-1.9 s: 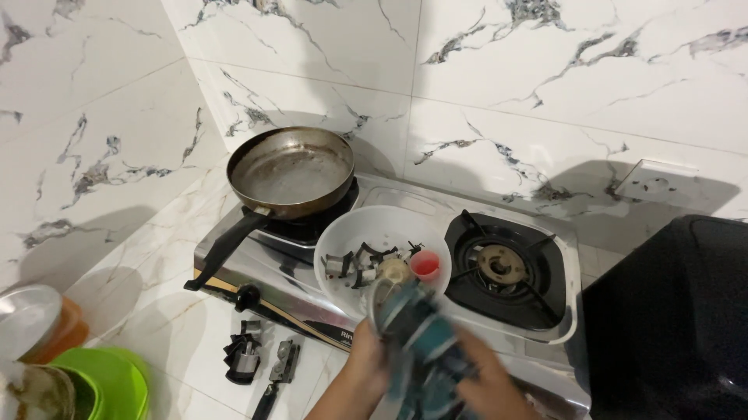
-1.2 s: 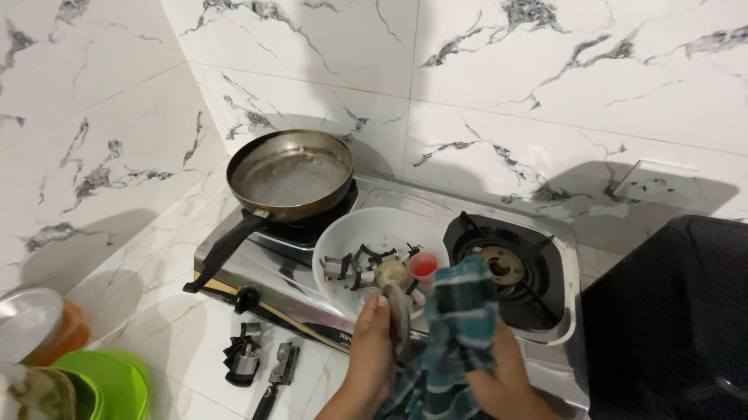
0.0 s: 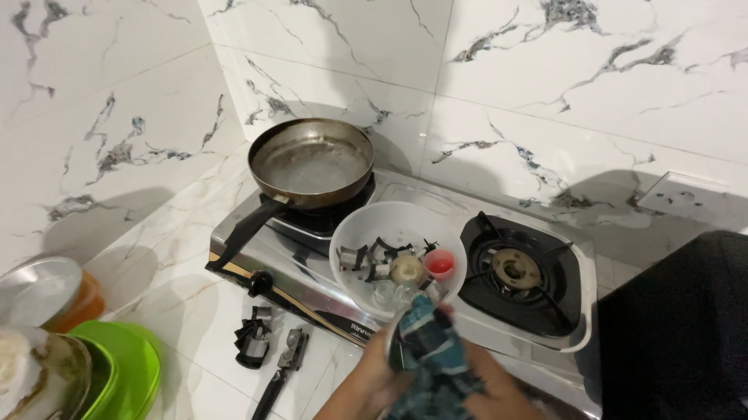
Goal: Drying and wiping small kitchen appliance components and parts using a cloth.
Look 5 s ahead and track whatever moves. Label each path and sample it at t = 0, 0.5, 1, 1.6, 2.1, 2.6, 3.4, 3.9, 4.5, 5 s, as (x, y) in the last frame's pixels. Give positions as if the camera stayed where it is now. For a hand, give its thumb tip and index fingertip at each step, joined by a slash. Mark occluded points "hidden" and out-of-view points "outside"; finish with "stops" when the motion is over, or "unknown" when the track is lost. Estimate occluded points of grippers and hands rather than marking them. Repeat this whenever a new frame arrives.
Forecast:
teal plaid cloth: (430, 359) (458, 364) (497, 352) (510, 363) (538, 362) (558, 350) (535, 352) (454, 346) (441, 360) (447, 348)
round metal lid: (394, 344) (352, 325) (294, 363) (321, 385) (328, 384) stops
black and steel blade insert: (351, 257) (351, 257) (351, 257) (351, 257) (351, 257) (364, 252) (384, 246) hidden hidden hidden
left hand: (414, 301)/(440, 300) (352, 297)/(368, 295) (282, 358)/(284, 353) (310, 375)/(312, 369) (330, 352)/(327, 345) (362, 248)/(365, 235) (377, 248)/(378, 245) (429, 322)/(423, 314) (415, 311)/(448, 325) (407, 302)/(447, 300)
right hand: (454, 385)/(427, 344) (469, 383)/(475, 348) (505, 366)/(501, 337) (511, 377)/(514, 350) (536, 374)/(544, 342) (547, 380)/(555, 357) (528, 382)/(563, 359) (483, 384)/(472, 338) (464, 391)/(439, 355) (468, 383)/(445, 340)

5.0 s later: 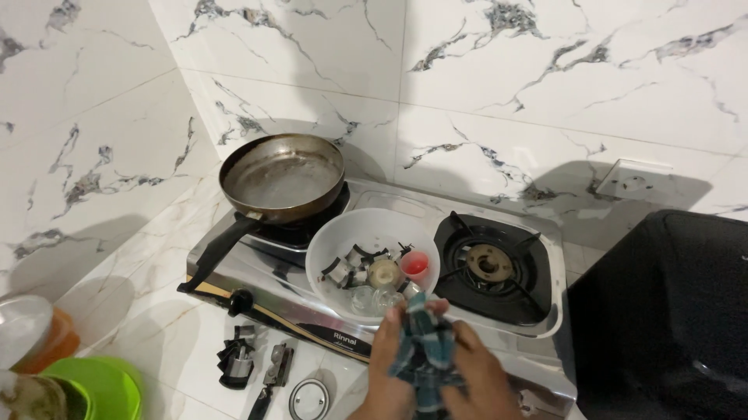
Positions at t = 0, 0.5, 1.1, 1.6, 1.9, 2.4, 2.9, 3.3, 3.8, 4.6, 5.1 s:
teal plaid cloth: (427, 352) (445, 361) (445, 369) (460, 370) (439, 362) (483, 352) (442, 378) (456, 384) (490, 372) (502, 369) hidden
black and steel blade insert: hidden (396, 339) (400, 340) (405, 321) (418, 316) (414, 322) (410, 320) (359, 334) (232, 366) hidden hidden
black and steel blade insert: (337, 272) (337, 272) (337, 272) (337, 272) (337, 272) (337, 272) (337, 272) (337, 272) (337, 272) (337, 272) (358, 272)
left hand: (382, 310)/(422, 305) (377, 307)/(406, 331) (374, 307)/(393, 335) (381, 304)/(407, 307) (410, 322)/(425, 319) (397, 317)/(419, 317) (402, 327)/(414, 325) (344, 325)/(362, 327) (228, 371)/(229, 365) (276, 356)/(274, 346) (343, 272)/(344, 266)
right hand: (449, 385)/(424, 344) (464, 392)/(440, 340) (476, 392)/(459, 362) (485, 401)/(462, 352) (453, 388)/(440, 358) (482, 367)/(470, 356) (450, 383)/(432, 349) (469, 402)/(455, 374) (494, 389)/(486, 362) (505, 399)/(507, 369) unknown

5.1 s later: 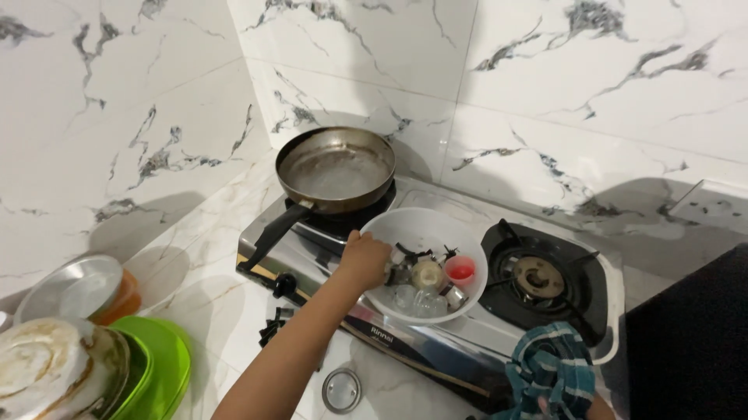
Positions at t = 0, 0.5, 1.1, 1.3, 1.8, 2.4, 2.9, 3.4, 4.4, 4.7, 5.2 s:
teal plaid cloth: hidden hidden (450, 363) (462, 371) (450, 359) (460, 351) (450, 370) (455, 384) (465, 372) (476, 363) (471, 370)
black and steel blade insert: (399, 267) (416, 270) (423, 316) (426, 336) hidden hidden hidden hidden (437, 328) (443, 340) (413, 334)
left hand: (379, 267)/(381, 261) (416, 279)/(413, 270) (419, 320)/(457, 322) (401, 308)/(454, 329) (410, 318)/(451, 309) (454, 334)/(464, 315) (420, 324)/(457, 321) (438, 341)/(453, 334) (439, 331)/(442, 310) (441, 342)/(451, 332) (405, 353)/(415, 333)

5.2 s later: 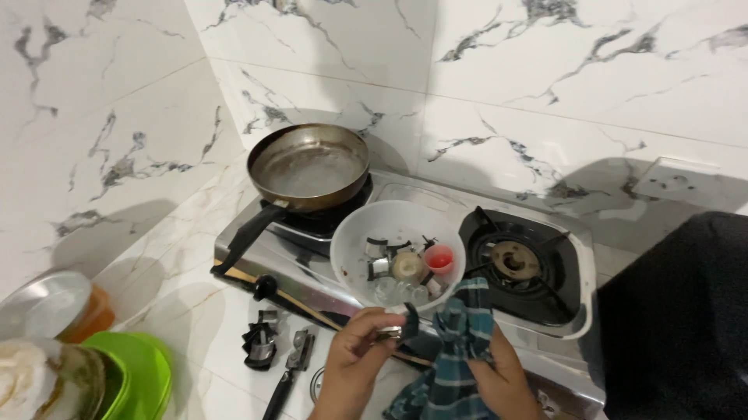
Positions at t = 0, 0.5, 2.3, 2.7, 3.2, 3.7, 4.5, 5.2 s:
teal plaid cloth: (458, 356) (510, 349) hidden (533, 360) (482, 350) (439, 343) (437, 342) (449, 353)
black and steel blade insert: (399, 327) (251, 337) hidden hidden hidden hidden hidden hidden
black and steel blade insert: (379, 268) (379, 268) hidden hidden (430, 297) (428, 297) (425, 298) (418, 308)
left hand: (392, 346)/(401, 325) (246, 344)/(253, 328) (377, 267)/(384, 255) (368, 265)/(367, 255) (417, 293)/(416, 289) (420, 303)/(444, 297) (413, 306)/(430, 285) (397, 292)/(429, 280)
right hand: (469, 352)/(464, 313) (512, 356)/(503, 335) unknown

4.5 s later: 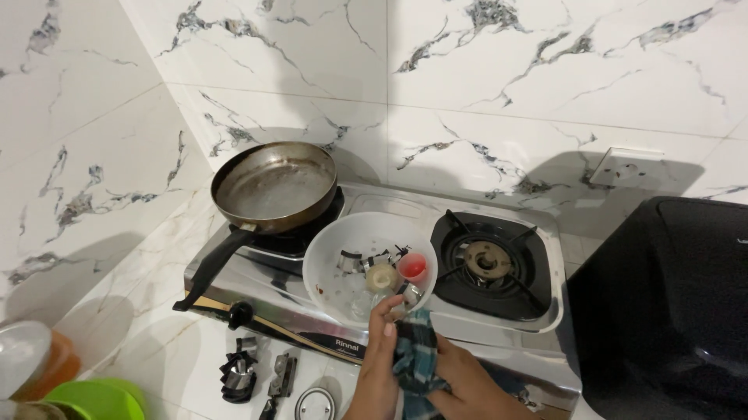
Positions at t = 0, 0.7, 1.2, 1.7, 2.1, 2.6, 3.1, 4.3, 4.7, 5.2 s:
teal plaid cloth: (417, 356) (431, 365) (459, 354) (424, 375) (510, 344) (516, 343) (531, 358) (509, 354) (485, 347) (423, 352)
black and steel blade insert: (400, 313) (394, 324) (392, 310) (404, 318) (254, 367) (245, 345) hidden hidden hidden hidden
black and steel blade insert: (349, 261) (349, 261) (349, 261) (349, 261) (349, 261) (349, 261) (349, 261) (353, 269) (361, 267) (401, 311)
left hand: (388, 323)/(405, 299) (371, 310)/(403, 295) (389, 320)/(390, 292) (397, 327)/(401, 308) (264, 360)/(249, 348) (247, 365)/(240, 340) (320, 323)/(323, 318) (341, 276)/(345, 265) (361, 271)/(358, 266) (398, 316)/(411, 297)
right hand: (434, 392)/(402, 367) (443, 392)/(426, 351) (461, 370)/(452, 348) (444, 397)/(428, 364) (509, 366)/(510, 339) (511, 362)/(517, 333) (525, 379)/(528, 353) (513, 375)/(499, 343) (490, 364)/(479, 327) (438, 385)/(422, 350)

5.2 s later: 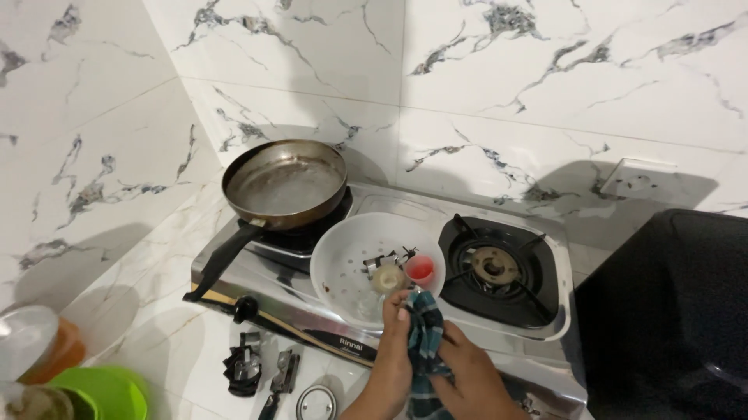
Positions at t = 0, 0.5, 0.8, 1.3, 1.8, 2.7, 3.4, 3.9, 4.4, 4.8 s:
teal plaid cloth: (425, 348) (419, 341) (418, 351) (443, 345) (466, 345) (507, 344) (525, 336) (454, 333) (434, 332) (439, 325)
black and steel blade insert: (406, 306) (394, 312) (387, 316) (375, 323) (311, 343) hidden hidden hidden hidden hidden
black and steel blade insert: (374, 264) (374, 264) (374, 264) (374, 264) (374, 264) (374, 264) (373, 258) (419, 285) (416, 290) (421, 301)
left hand: (402, 310)/(415, 292) (389, 323)/(404, 287) (380, 320)/(400, 284) (363, 310)/(373, 291) (317, 331)/(321, 325) (333, 312)/(336, 312) (362, 264)/(361, 260) (409, 292)/(414, 273) (412, 296)/(428, 269) (419, 310)/(431, 281)
right hand: (439, 381)/(424, 346) (440, 372)/(420, 344) (428, 374)/(404, 342) (439, 343)/(436, 343) (471, 358)/(461, 346) (516, 357)/(510, 339) (517, 358)/(515, 344) (464, 351)/(450, 315) (447, 354)/(445, 329) (441, 366)/(429, 334)

